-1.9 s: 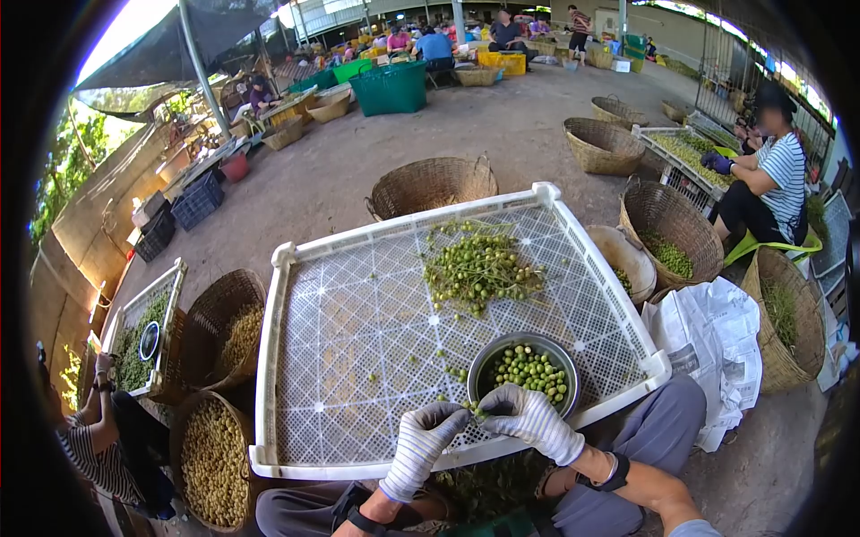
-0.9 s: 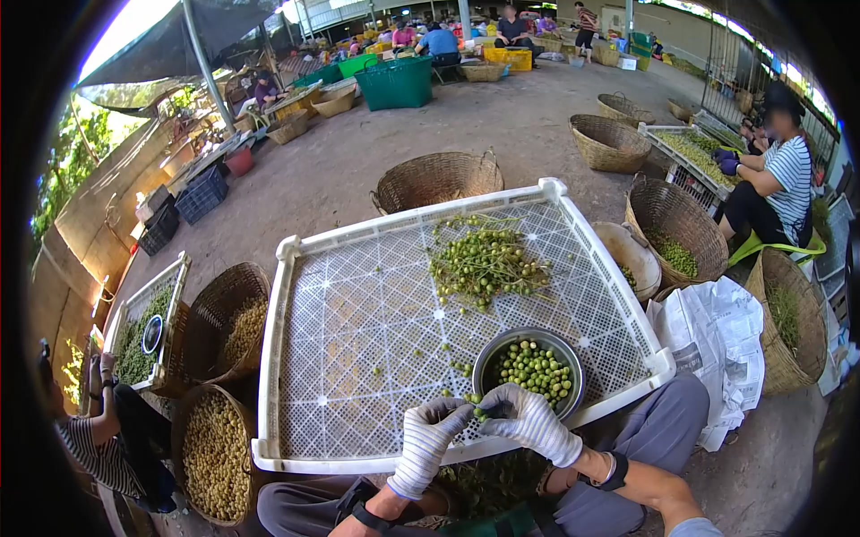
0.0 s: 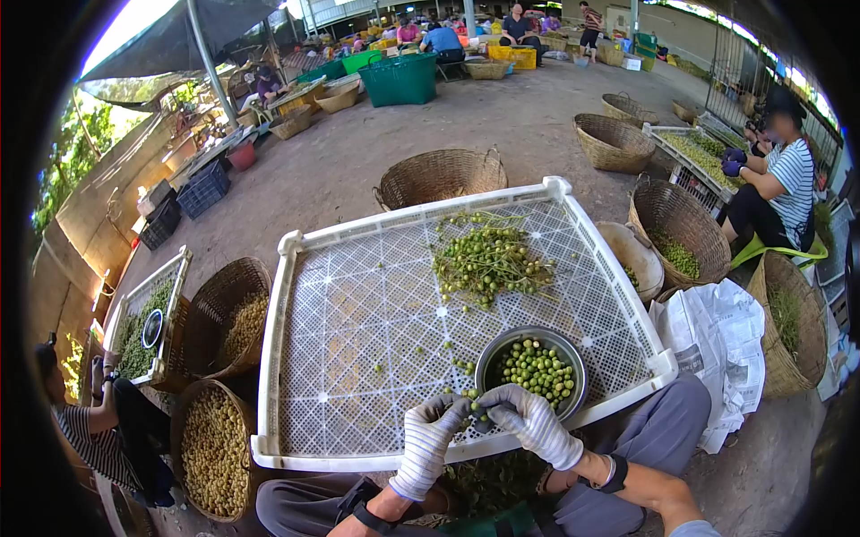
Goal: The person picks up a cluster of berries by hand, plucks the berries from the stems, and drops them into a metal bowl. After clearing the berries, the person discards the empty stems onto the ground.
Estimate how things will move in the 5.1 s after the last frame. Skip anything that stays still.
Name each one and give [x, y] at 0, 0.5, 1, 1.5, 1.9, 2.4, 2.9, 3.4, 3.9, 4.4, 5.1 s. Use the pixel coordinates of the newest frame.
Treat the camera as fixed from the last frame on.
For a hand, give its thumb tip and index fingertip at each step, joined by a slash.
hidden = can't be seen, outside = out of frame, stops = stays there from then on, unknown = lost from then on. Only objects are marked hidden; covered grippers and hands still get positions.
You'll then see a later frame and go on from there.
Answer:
left hand: [469, 404]/[472, 403] [474, 405]/[474, 401] [468, 403]/[471, 403] [473, 403]/[477, 406] [468, 404]/[470, 404] [476, 409]/[476, 406] [477, 410]/[479, 408] [480, 414]/[478, 408] [481, 416]/[482, 410] [482, 421]/[484, 413] [464, 403]/[471, 406]
right hand: [488, 421]/[483, 407] [493, 417]/[492, 403] [499, 409]/[501, 400] [499, 408]/[504, 396] [521, 370]/[521, 359] [489, 414]/[492, 398] [492, 413]/[493, 401] [491, 404]/[493, 399] [498, 395]/[491, 393] [496, 408]/[492, 408] [485, 420]/[484, 401]

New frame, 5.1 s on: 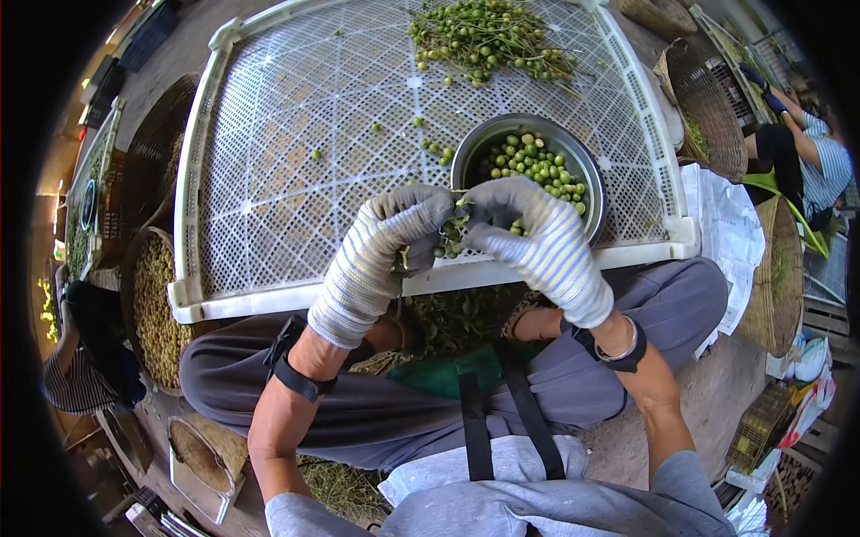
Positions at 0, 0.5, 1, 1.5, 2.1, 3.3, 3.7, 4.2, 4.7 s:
branching stem of green berries: [453, 230] [447, 223] [451, 226] [436, 241] [446, 238] [467, 226] [463, 225] [467, 219] [474, 224]
left hand: [440, 204]/[450, 212] [440, 203]/[447, 207] [439, 193]/[453, 209] [433, 220]/[450, 212] [408, 202]/[439, 204] [479, 251]/[474, 234] [463, 226]/[463, 223] [456, 215]/[457, 219] [469, 234]/[467, 224]
right hand: [471, 238]/[471, 205] [487, 218]/[490, 198] [466, 239]/[465, 209] [477, 232]/[475, 214] [485, 239]/[469, 209] [484, 228]/[480, 215] [522, 194]/[511, 181] [522, 191]/[514, 165] [501, 225]/[487, 211]

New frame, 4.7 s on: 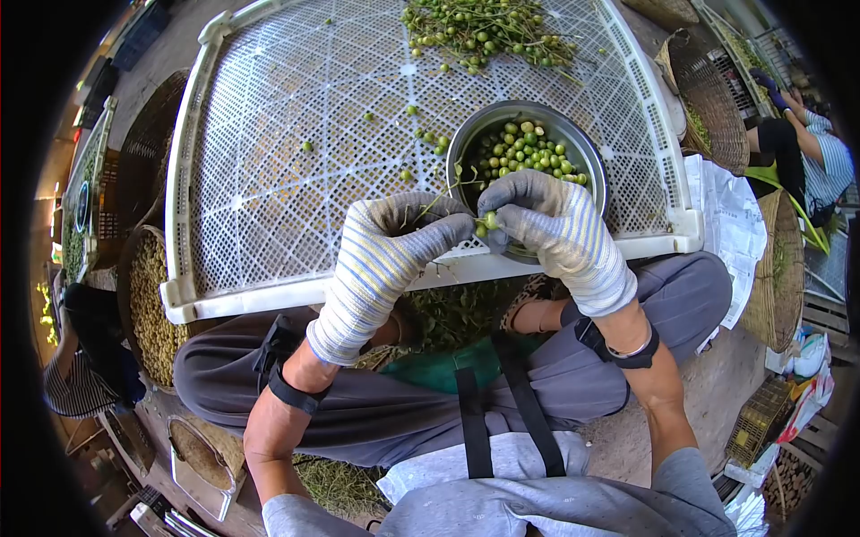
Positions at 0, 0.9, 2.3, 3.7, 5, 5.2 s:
branching stem of green berries: [470, 217] [470, 215] [417, 218] [397, 272] hidden hidden
left hand: [465, 228]/[463, 217] [460, 224]/[463, 222] [439, 207]/[441, 194] [409, 242]/[429, 229] [229, 446]/[235, 436] [213, 452]/[222, 435]
right hand: [499, 218]/[484, 203] [493, 223]/[490, 207] [482, 231]/[483, 207] [509, 236]/[523, 209] [466, 320]/[461, 301] [463, 326]/[463, 303]

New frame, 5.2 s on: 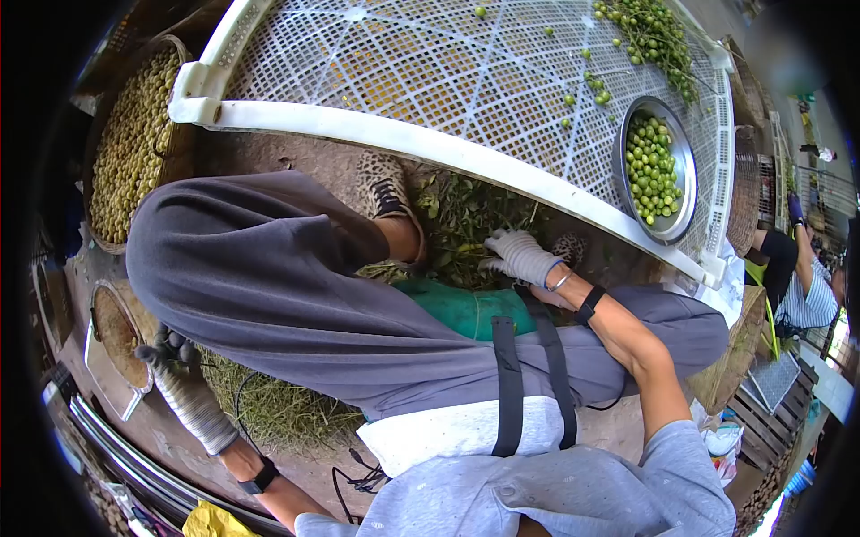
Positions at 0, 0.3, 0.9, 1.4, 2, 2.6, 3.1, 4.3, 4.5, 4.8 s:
small sprig of green berries: [597, 89] [597, 89] [597, 89] [597, 89] [601, 78] [585, 82] [686, 107] [655, 146] stops
left hand: [147, 344]/[164, 319] [225, 359]/[176, 322] [134, 322]/[106, 286] [663, 69]/[652, 62] [603, 90]/[600, 64] [585, 59]/[589, 60] [692, 82]/[682, 73] [654, 120]/[643, 113] [656, 124]/[646, 114] [662, 137]/[652, 123]
right hand: [486, 271]/[491, 247] [488, 263]/[493, 228] [482, 253]/[476, 221] [495, 218]/[495, 210] [535, 218]/[523, 200] [551, 225]/[538, 192] [713, 136]/[738, 103] [649, 152]/[656, 118] [659, 153]/[655, 123] [653, 156]/[658, 131]

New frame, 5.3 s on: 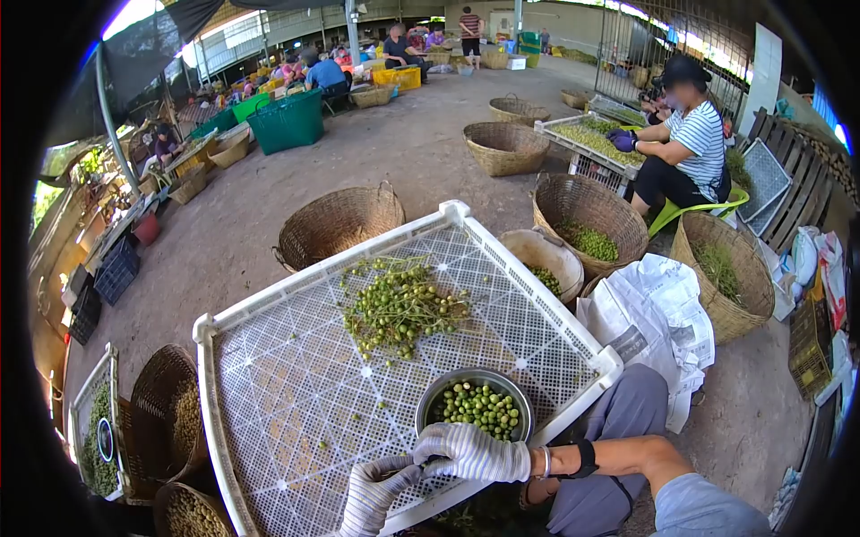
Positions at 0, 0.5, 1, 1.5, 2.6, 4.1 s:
right hand: [426, 473]/[420, 457] [430, 480]/[421, 467] [436, 493]/[427, 479] [428, 473]/[419, 459] [431, 481]/[420, 460] [424, 460]/[414, 446]

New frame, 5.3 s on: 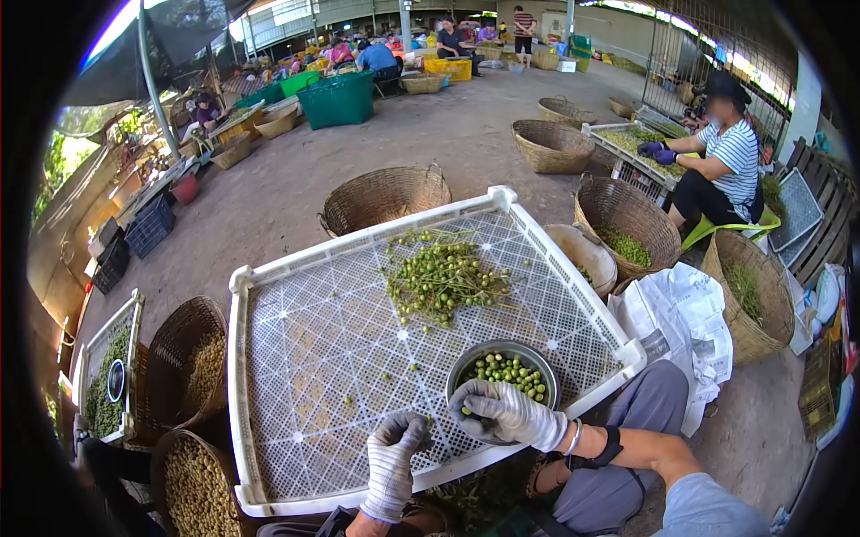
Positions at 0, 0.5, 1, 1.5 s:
small sprig of green berries: [429, 424] [440, 445] stops
left hand: [418, 422]/[421, 422] [443, 439]/[443, 435] stops
right hand: [470, 404]/[456, 409] [446, 453]/[451, 429] [451, 444]/[449, 428] [453, 448]/[450, 433]

